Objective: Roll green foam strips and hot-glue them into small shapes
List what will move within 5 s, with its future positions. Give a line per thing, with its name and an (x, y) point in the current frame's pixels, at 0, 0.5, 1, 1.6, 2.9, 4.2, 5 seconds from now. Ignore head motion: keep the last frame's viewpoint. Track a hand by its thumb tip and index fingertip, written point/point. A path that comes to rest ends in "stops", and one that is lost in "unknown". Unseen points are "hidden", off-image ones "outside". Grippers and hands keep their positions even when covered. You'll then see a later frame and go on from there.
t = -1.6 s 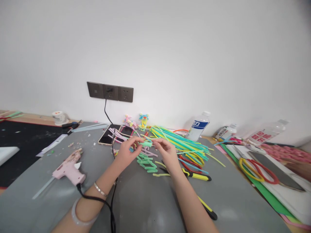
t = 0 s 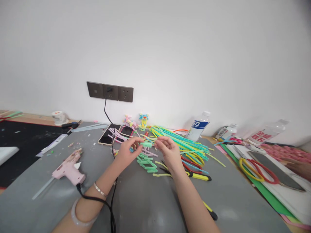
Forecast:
right hand: (157, 141)/(158, 139) (158, 141)/(160, 141) (159, 143)/(161, 142) (150, 145)/(151, 142) (151, 145)/(152, 141) (149, 145)/(150, 148) (148, 146)/(147, 145)

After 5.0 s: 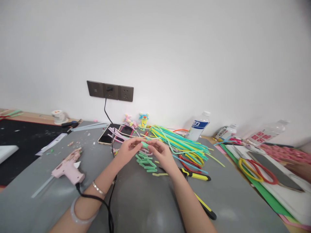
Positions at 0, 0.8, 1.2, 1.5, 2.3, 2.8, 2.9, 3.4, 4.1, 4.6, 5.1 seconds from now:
left hand: (144, 144)/(146, 143) (145, 145)/(145, 145) (143, 143)/(141, 145) (144, 144)/(142, 145) (143, 144)/(144, 142) (143, 145)/(141, 142) (143, 146)/(141, 142) (142, 144)/(140, 143) (146, 149)/(144, 142) stops
right hand: (148, 145)/(146, 145) (149, 144)/(145, 147) (147, 146)/(146, 145) (145, 148)/(145, 148) (157, 140)/(161, 145) (147, 146)/(149, 143) (148, 145)/(149, 144) (151, 144)/(153, 138) (151, 144)/(154, 136) (154, 141)/(153, 135) (148, 146)/(147, 144)

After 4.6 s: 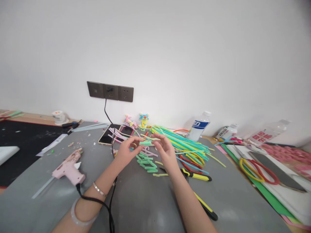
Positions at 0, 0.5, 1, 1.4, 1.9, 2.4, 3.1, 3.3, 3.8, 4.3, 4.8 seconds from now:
pink hot glue gun: (69, 168) (69, 168) (69, 168) (69, 168) (68, 163) (150, 126) (164, 150) (164, 150) (165, 151) (166, 151) (168, 150)
right hand: (154, 141)/(154, 135) (148, 147)/(148, 144) (160, 140)/(161, 148) (86, 170)/(89, 156) (68, 177)/(80, 149) (151, 137)/(135, 140) (169, 152)/(156, 157) (169, 153)/(156, 158) (168, 154)/(156, 160) (169, 155)/(158, 160) (170, 154)/(160, 159)

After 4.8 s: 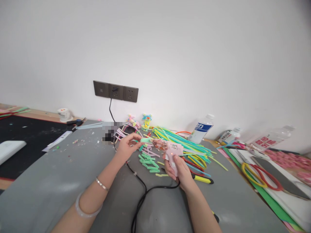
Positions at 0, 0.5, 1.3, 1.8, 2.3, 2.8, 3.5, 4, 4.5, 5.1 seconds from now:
pink hot glue gun: (172, 150) (173, 150) (171, 151) (172, 150) (171, 151) (170, 151) (172, 151) (174, 149) (108, 124) (75, 155)
small green rolled piece: (145, 140) (145, 139) (146, 141) (146, 140) (147, 143) (147, 143) (146, 142) (146, 141) (149, 147) (146, 141)
right hand: (173, 154)/(163, 159) (174, 154)/(164, 156) (173, 155)/(162, 160) (174, 153)/(166, 158) (173, 156)/(161, 159) (172, 156)/(161, 160) (173, 155)/(163, 159) (174, 152)/(169, 160) (106, 141)/(119, 121) (82, 165)/(88, 150)

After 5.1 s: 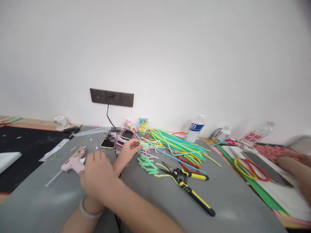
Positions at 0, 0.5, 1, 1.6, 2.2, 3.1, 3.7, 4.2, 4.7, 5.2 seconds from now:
small green rolled piece: hidden (148, 163) (153, 147) (153, 142) (147, 144) (147, 145) stops
right hand: (82, 172)/(88, 157) (151, 167)/(153, 167) (155, 149)/(154, 146) (157, 143)/(158, 143) (153, 145)/(152, 146) (152, 146)/(150, 148) (151, 147)/(150, 148) (149, 148)/(148, 149) (148, 151)/(149, 143) (149, 151)/(149, 146)

